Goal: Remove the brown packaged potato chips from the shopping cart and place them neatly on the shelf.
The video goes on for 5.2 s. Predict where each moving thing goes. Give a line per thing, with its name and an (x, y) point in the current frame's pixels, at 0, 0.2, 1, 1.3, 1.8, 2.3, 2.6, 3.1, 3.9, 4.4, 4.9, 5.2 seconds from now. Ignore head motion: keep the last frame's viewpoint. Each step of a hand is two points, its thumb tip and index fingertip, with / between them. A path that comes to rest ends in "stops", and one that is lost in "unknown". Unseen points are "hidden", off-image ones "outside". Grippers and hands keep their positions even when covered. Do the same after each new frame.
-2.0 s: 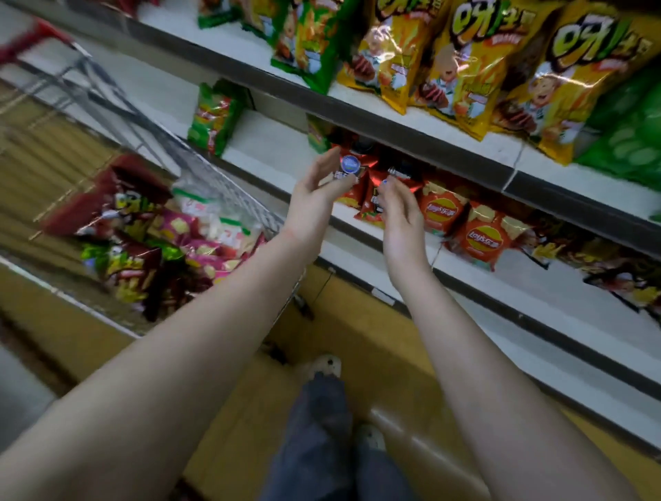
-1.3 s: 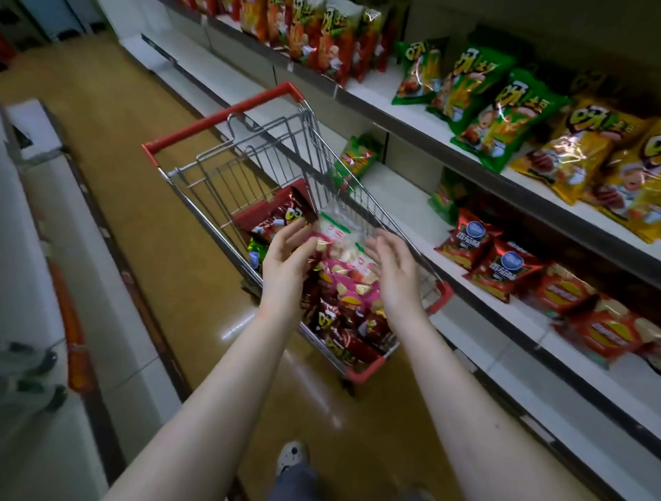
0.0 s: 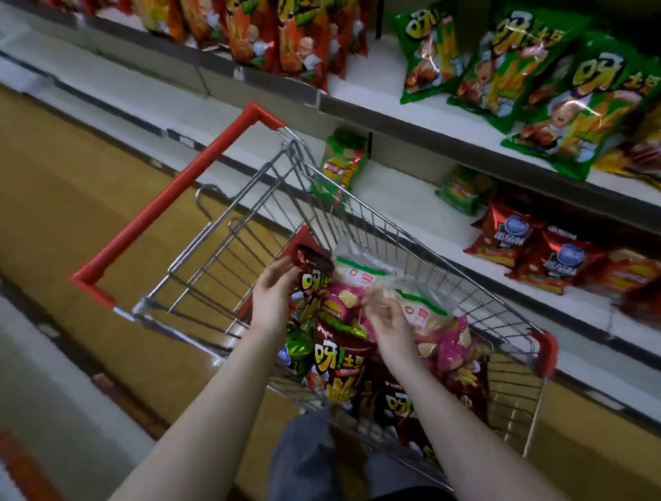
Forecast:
brown potato chip bag: (311, 275) (311, 275) (310, 282) (303, 257) (310, 277) (297, 297) (308, 302) (344, 263) (433, 243) outside outside outside
brown potato chip bag: (339, 364) (339, 364) (339, 364) (339, 364) (338, 367) (347, 364) (356, 362) (411, 306) (530, 330) outside outside outside
left hand: (298, 268)/(295, 260) (308, 263)/(301, 252) (312, 294)/(287, 278) (301, 272)/(287, 265) (293, 271)/(302, 273) (295, 275)/(292, 277) (301, 279)/(297, 280) (335, 238)/(339, 242) (428, 191)/(445, 200) outside unknown
right hand: (365, 303)/(369, 299) (355, 302)/(367, 298) (361, 322)/(388, 313) (360, 325)/(386, 318) (350, 344)/(385, 346) (338, 365)/(366, 355) (342, 356)/(371, 349) (415, 287)/(445, 292) (626, 326)/(647, 337) unknown

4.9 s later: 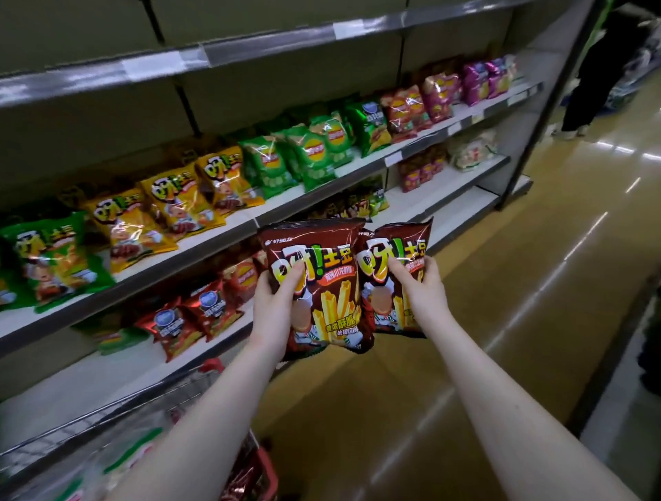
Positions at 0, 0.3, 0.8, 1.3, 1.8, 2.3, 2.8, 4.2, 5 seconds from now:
brown potato chip bag: (318, 286) (348, 250) (372, 226) (349, 232) (306, 244) (297, 246) (304, 240) stops
brown potato chip bag: (393, 277) (408, 241) (419, 209) (382, 211) (341, 225) (328, 231) stops
left hand: (305, 252)/(276, 256) (338, 221)/(317, 226) (368, 205)/(362, 202) (351, 217)/(341, 223) (312, 235)/(302, 240) (301, 243)/(290, 245) (316, 234)/(311, 233) (244, 382)/(247, 369) outside
right hand: (391, 259)/(416, 249) (396, 232)/(421, 223) (411, 196)/(426, 200) (379, 204)/(384, 203) (340, 222)/(347, 216) (329, 227)/(330, 221) (333, 226)/(340, 213) (278, 306)/(264, 312) (93, 443)/(84, 451)

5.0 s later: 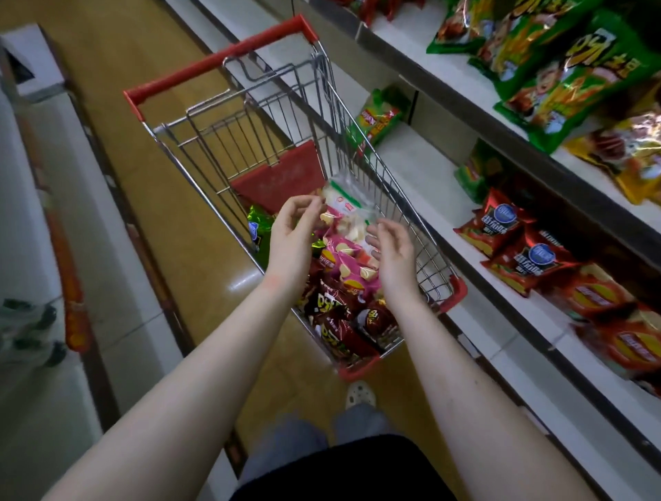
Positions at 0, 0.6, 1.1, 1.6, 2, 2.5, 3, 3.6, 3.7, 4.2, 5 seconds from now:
brown potato chip bag: (346, 339) (346, 339) (353, 338) (352, 257) (340, 252) (345, 236) (363, 154) (409, 179) (423, 202) (657, 417) outside
brown potato chip bag: (377, 320) (377, 320) (377, 320) (398, 305) (391, 314) (404, 297) (424, 200) (480, 206) (499, 226) outside outside
left hand: (317, 199)/(325, 202) (364, 262)/(358, 260) (337, 322)/(357, 304) (341, 239)/(342, 230) (335, 219)/(342, 233) (348, 187)/(341, 208) (365, 112)/(361, 119) (436, 120)/(431, 121) (464, 136)/(461, 141) outside/(652, 302) outside
right hand: (378, 223)/(373, 219) (390, 245)/(387, 245) (401, 279)/(404, 275) (411, 277)/(412, 275) (365, 304)/(406, 303) (384, 269)/(436, 282) (408, 169)/(470, 173) (522, 176)/(536, 187) (560, 186)/(567, 209) outside outside

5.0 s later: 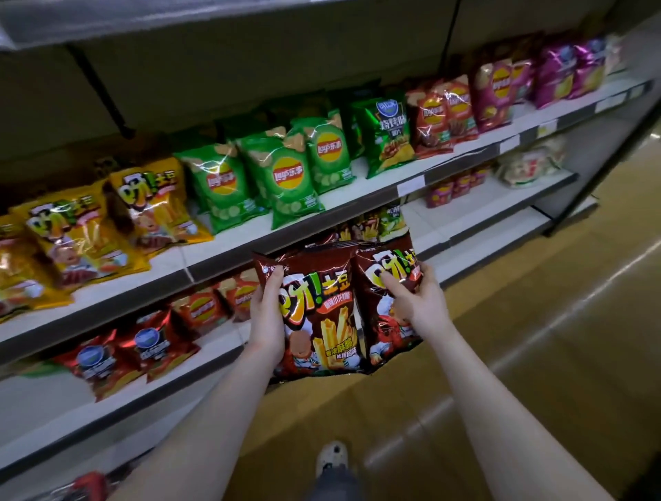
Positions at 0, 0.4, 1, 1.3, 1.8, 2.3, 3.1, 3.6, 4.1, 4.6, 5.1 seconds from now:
brown potato chip bag: (315, 312) (333, 277) (368, 265) (353, 250) (344, 243) (346, 246) (351, 244) (348, 250) stops
brown potato chip bag: (390, 297) (394, 265) (406, 246) (387, 240) (376, 235) stops
left hand: (287, 259)/(281, 272) (318, 226)/(314, 235) (361, 239)/(357, 239) (349, 233)/(339, 240) (339, 233)/(330, 237) (345, 234)/(334, 238) (358, 237)/(345, 236) (383, 221)/(374, 214) (314, 293)/(301, 274) outside unknown
right hand: (380, 273)/(405, 263) (381, 242)/(406, 228) (400, 233)/(415, 223) (383, 236)/(399, 226) (376, 233)/(388, 225) (379, 236)/(388, 225) (386, 222)/(389, 216) (397, 220)/(389, 218) (326, 264)/(309, 253) outside outside

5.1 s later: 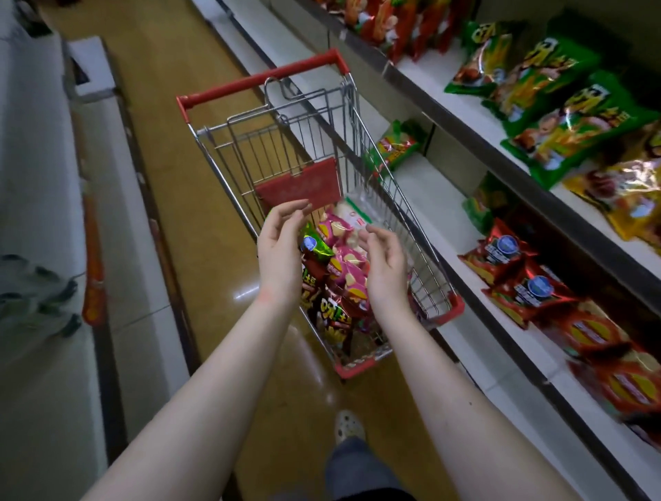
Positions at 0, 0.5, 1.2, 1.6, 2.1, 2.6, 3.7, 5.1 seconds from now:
brown potato chip bag: (310, 281) (310, 281) (310, 281) (313, 278) (313, 276) (325, 237) (441, 138) hidden
brown potato chip bag: (337, 315) (337, 315) (337, 315) (340, 315) (343, 320) (368, 288) (509, 231) hidden
left hand: (298, 213)/(311, 204) (315, 196)/(320, 196) (306, 277)/(331, 265) (305, 277)/(323, 266) (297, 277)/(324, 266) (323, 234)/(335, 215) (454, 113)/(460, 127) unknown
right hand: (369, 233)/(362, 226) (358, 219)/(356, 217) (349, 300)/(369, 304) (347, 314)/(373, 316) (335, 316)/(358, 323) (356, 279)/(383, 284) (518, 211)/(582, 237) unknown

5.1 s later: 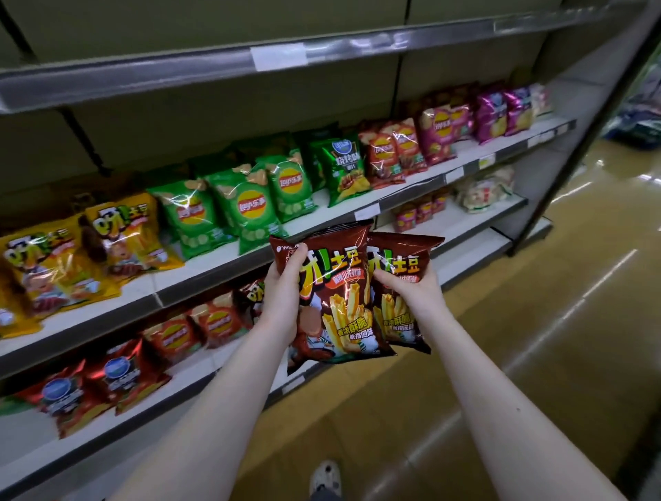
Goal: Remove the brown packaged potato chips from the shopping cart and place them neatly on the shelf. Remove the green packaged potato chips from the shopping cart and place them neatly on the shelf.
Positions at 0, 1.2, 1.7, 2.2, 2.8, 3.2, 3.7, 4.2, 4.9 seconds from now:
brown potato chip bag: (333, 296) (299, 299) (271, 307) (269, 311) (274, 308) (269, 317) (269, 317) (269, 317) hidden
brown potato chip bag: (399, 289) (333, 283) (312, 284) (308, 295) (308, 294) (307, 298) (307, 298) (307, 298) hidden
left hand: (306, 245)/(302, 252) (296, 290)/(277, 287) (271, 303)/(252, 303) (266, 306)/(249, 308) (276, 301)/(264, 304) (307, 276)/(300, 269) (251, 282)/(242, 272) outside unknown
right hand: (372, 273)/(399, 253) (323, 281)/(329, 265) (309, 284)/(318, 268) (307, 292)/(311, 280) (312, 284)/(321, 273) (326, 266)/(320, 262) (268, 258)/(249, 254) outside outside

